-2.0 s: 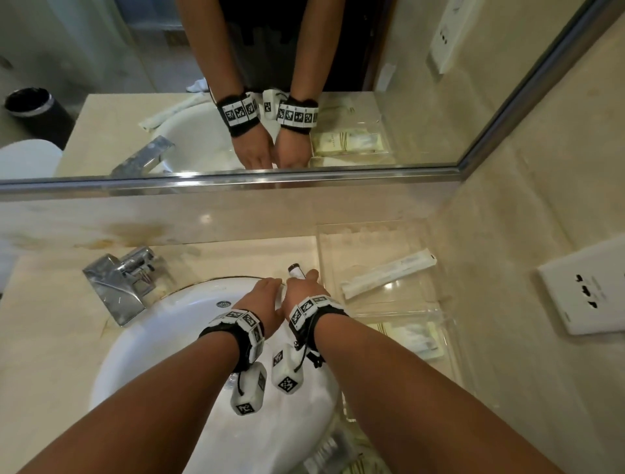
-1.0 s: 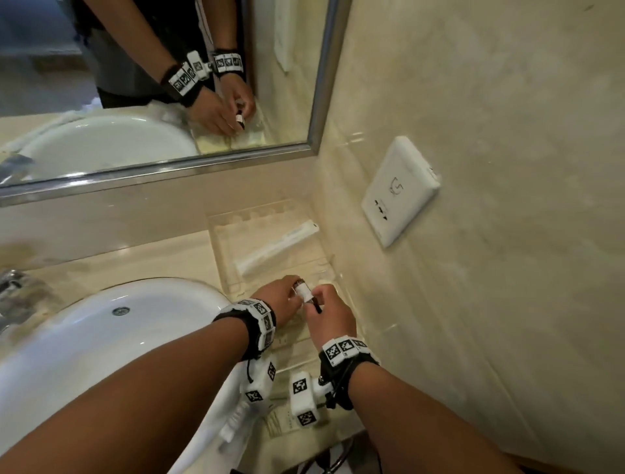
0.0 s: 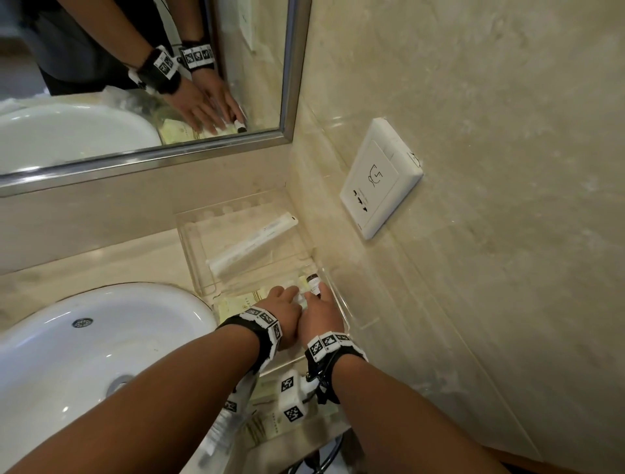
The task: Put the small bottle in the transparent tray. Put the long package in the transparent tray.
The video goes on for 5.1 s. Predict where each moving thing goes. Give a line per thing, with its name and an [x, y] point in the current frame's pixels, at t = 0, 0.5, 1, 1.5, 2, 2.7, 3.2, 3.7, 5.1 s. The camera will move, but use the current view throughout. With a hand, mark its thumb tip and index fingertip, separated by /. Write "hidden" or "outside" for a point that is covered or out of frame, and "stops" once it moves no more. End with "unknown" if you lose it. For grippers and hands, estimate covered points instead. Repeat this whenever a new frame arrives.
long white wrapped package: [253, 243] [253, 243] [253, 243] [256, 240] [263, 248] [281, 340] [285, 357] [277, 366] [294, 374]
long pale yellow packet: [271, 418] [271, 418] [271, 418] [271, 418] [271, 418] [271, 418] [271, 418] [271, 418] [276, 401]
clear packet with toothbrush and small tube: [219, 436] [219, 436] [219, 436] [219, 436] [219, 436] [219, 436] [219, 436] [219, 436] [217, 449]
left hand: [297, 329]/[299, 308] [294, 328]/[296, 309] [265, 288]/[272, 270] [225, 269]/[234, 244] [224, 273]/[231, 260] [251, 343]/[252, 334] [250, 370]/[255, 360] [235, 349]/[242, 337] [207, 446]/[208, 419]
right hand: [304, 310]/[308, 292] [306, 312]/[310, 285] [293, 296]/[290, 267] [287, 291]/[279, 265] [295, 290]/[287, 263] [313, 327]/[301, 322] [320, 341]/[301, 340] [297, 351]/[286, 349] [303, 416]/[307, 386]

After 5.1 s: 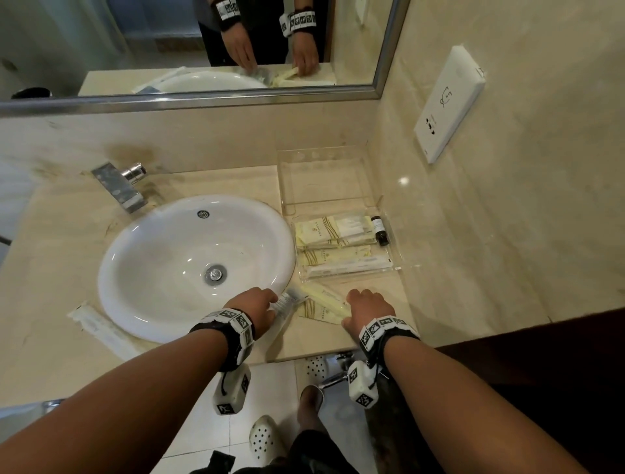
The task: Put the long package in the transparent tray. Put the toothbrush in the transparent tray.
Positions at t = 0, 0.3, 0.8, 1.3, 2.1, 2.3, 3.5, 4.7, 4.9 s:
long pale yellow packet: [325, 303] [332, 300] [330, 267] [331, 260] [326, 257] [325, 258] [329, 261] [339, 256] [339, 256]
clear packet with toothbrush and small tube: [276, 315] [289, 312] [289, 312] [289, 312] [289, 312] [289, 312] [289, 312] [281, 315] [292, 299]
left hand: [271, 306]/[274, 294] [279, 294]/[280, 281] [331, 249]/[322, 259] [326, 243]/[316, 259] [303, 246]/[303, 251] [303, 246]/[303, 253] [305, 255]/[313, 234] [275, 308]/[274, 289] [286, 292]/[281, 279]
right hand: [345, 320]/[353, 301] [356, 312]/[359, 303] [345, 277]/[339, 268] [343, 267]/[338, 254] [353, 251]/[347, 246] [355, 246]/[345, 248] [351, 258]/[348, 253] [303, 314]/[297, 306] [309, 297]/[304, 289]

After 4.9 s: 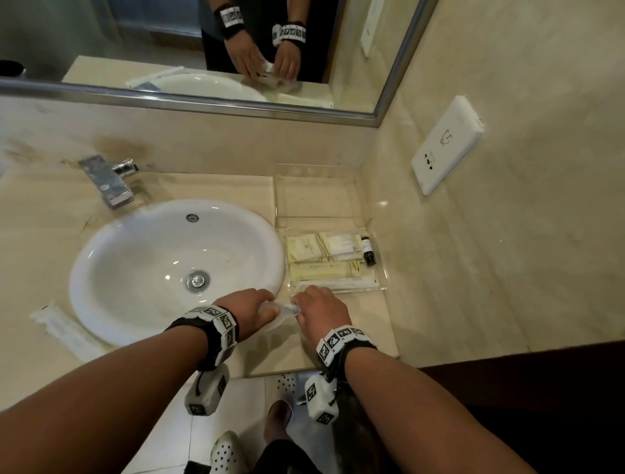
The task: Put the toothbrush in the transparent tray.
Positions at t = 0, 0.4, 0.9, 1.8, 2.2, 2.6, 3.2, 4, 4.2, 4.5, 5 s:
clear packet with toothbrush and small tube: [280, 313] [312, 285] [340, 266] [347, 266] [339, 269] [333, 268] [343, 267] stops
long white wrapped toothbrush package: [70, 333] [70, 333] [70, 333] [70, 333] [70, 333] [70, 333] [70, 333] [70, 333] [68, 346] [59, 346] [172, 296]
left hand: [278, 305]/[272, 292] [304, 283]/[304, 266] [329, 278]/[342, 257] [332, 284]/[345, 265] [322, 277]/[330, 257] [314, 274]/[322, 253] [251, 255]/[248, 232] [8, 365]/[7, 342] [18, 366]/[17, 340] [12, 370]/[14, 342] [143, 297]/[151, 282]
right hand: [299, 312]/[294, 303] [334, 290]/[325, 277] [358, 270]/[348, 259] [361, 278]/[359, 260] [360, 283]/[358, 264] [348, 282]/[341, 265] [283, 255]/[272, 237] [90, 336]/[84, 320] [78, 358]/[94, 344] [98, 354]/[94, 355] [207, 291]/[197, 288]

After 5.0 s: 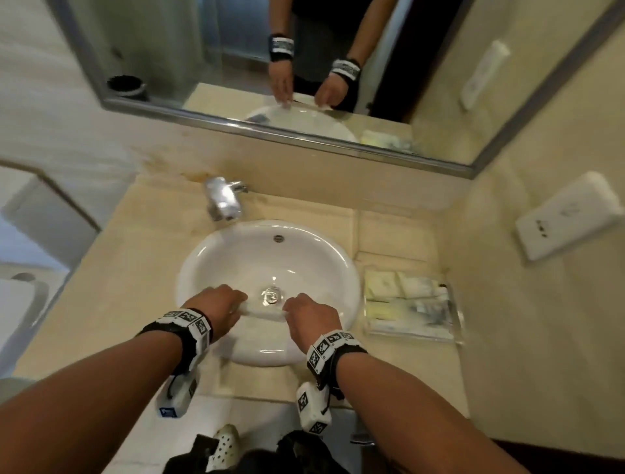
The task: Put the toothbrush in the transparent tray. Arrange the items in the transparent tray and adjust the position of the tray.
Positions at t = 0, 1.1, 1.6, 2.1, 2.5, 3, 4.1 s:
long white wrapped toothbrush package: [263, 314] [409, 327] [411, 327] [418, 322] [419, 323] [412, 325] [412, 325]
left hand: [240, 311]/[245, 297] [386, 317]/[376, 322] [380, 318]/[380, 317] [406, 325]/[415, 308] [393, 327]/[416, 313] [409, 305]/[401, 290] [413, 301]/[410, 282]
right hand: [295, 314]/[285, 310] [438, 329]/[434, 322] [435, 336]/[428, 325] [425, 327]/[424, 307] [423, 329]/[426, 310] [423, 304]/[424, 285] [410, 298]/[409, 284]

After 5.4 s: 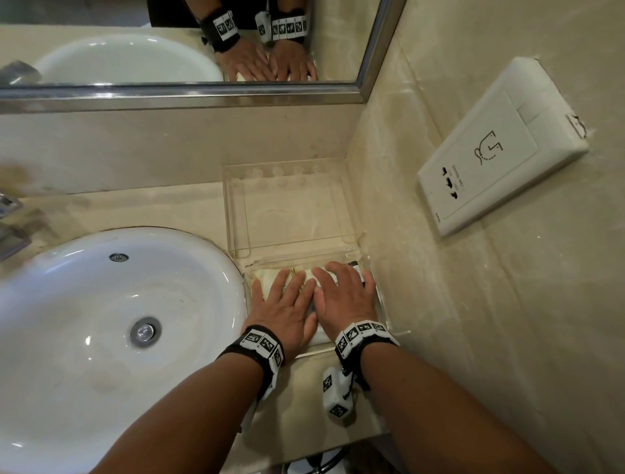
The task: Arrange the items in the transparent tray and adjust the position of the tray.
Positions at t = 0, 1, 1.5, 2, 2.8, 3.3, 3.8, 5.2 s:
transparent tray: [312, 308] [310, 312] [313, 310] [314, 309] [309, 290] [309, 287] stops
left hand: [317, 311]/[312, 278] [286, 332]/[274, 289] [288, 367]/[255, 306] [284, 365]/[256, 299] [283, 337]/[256, 278] [284, 335]/[253, 274] [278, 333]/[246, 288] [289, 327]/[269, 279]
right hand: [319, 288]/[315, 268] [355, 338]/[357, 311] [360, 351]/[371, 331] [365, 350]/[374, 334] [366, 333]/[365, 304] stops

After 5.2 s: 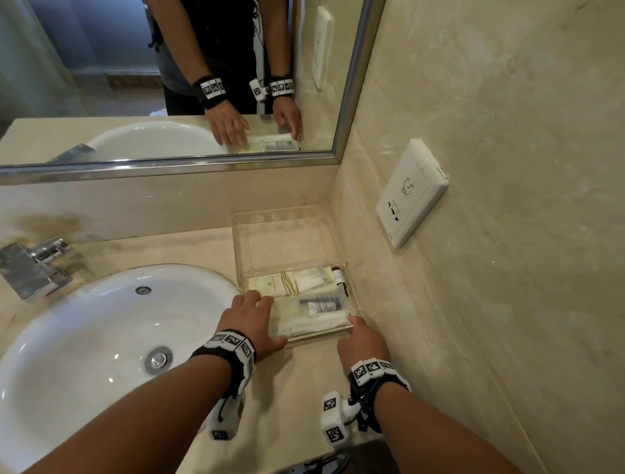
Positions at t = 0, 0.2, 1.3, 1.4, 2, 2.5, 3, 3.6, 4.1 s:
transparent tray: [300, 304] [299, 302] [294, 281] [293, 278] [292, 271] [289, 262] [288, 252] [285, 243] [285, 240]
left hand: [288, 336]/[270, 298] [293, 344]/[298, 297] [282, 322]/[289, 281] [283, 319]/[289, 281] [281, 311]/[286, 281] [272, 294]/[283, 276] [267, 285]/[279, 277] [254, 289]/[267, 276] [258, 270]/[269, 262]
right hand: [350, 338]/[349, 316] [350, 335]/[350, 314] [339, 314]/[341, 294] [339, 311]/[343, 292] [330, 302]/[332, 271] [327, 295]/[328, 264] [318, 286]/[321, 268] [315, 279]/[318, 262] [313, 273]/[321, 252]

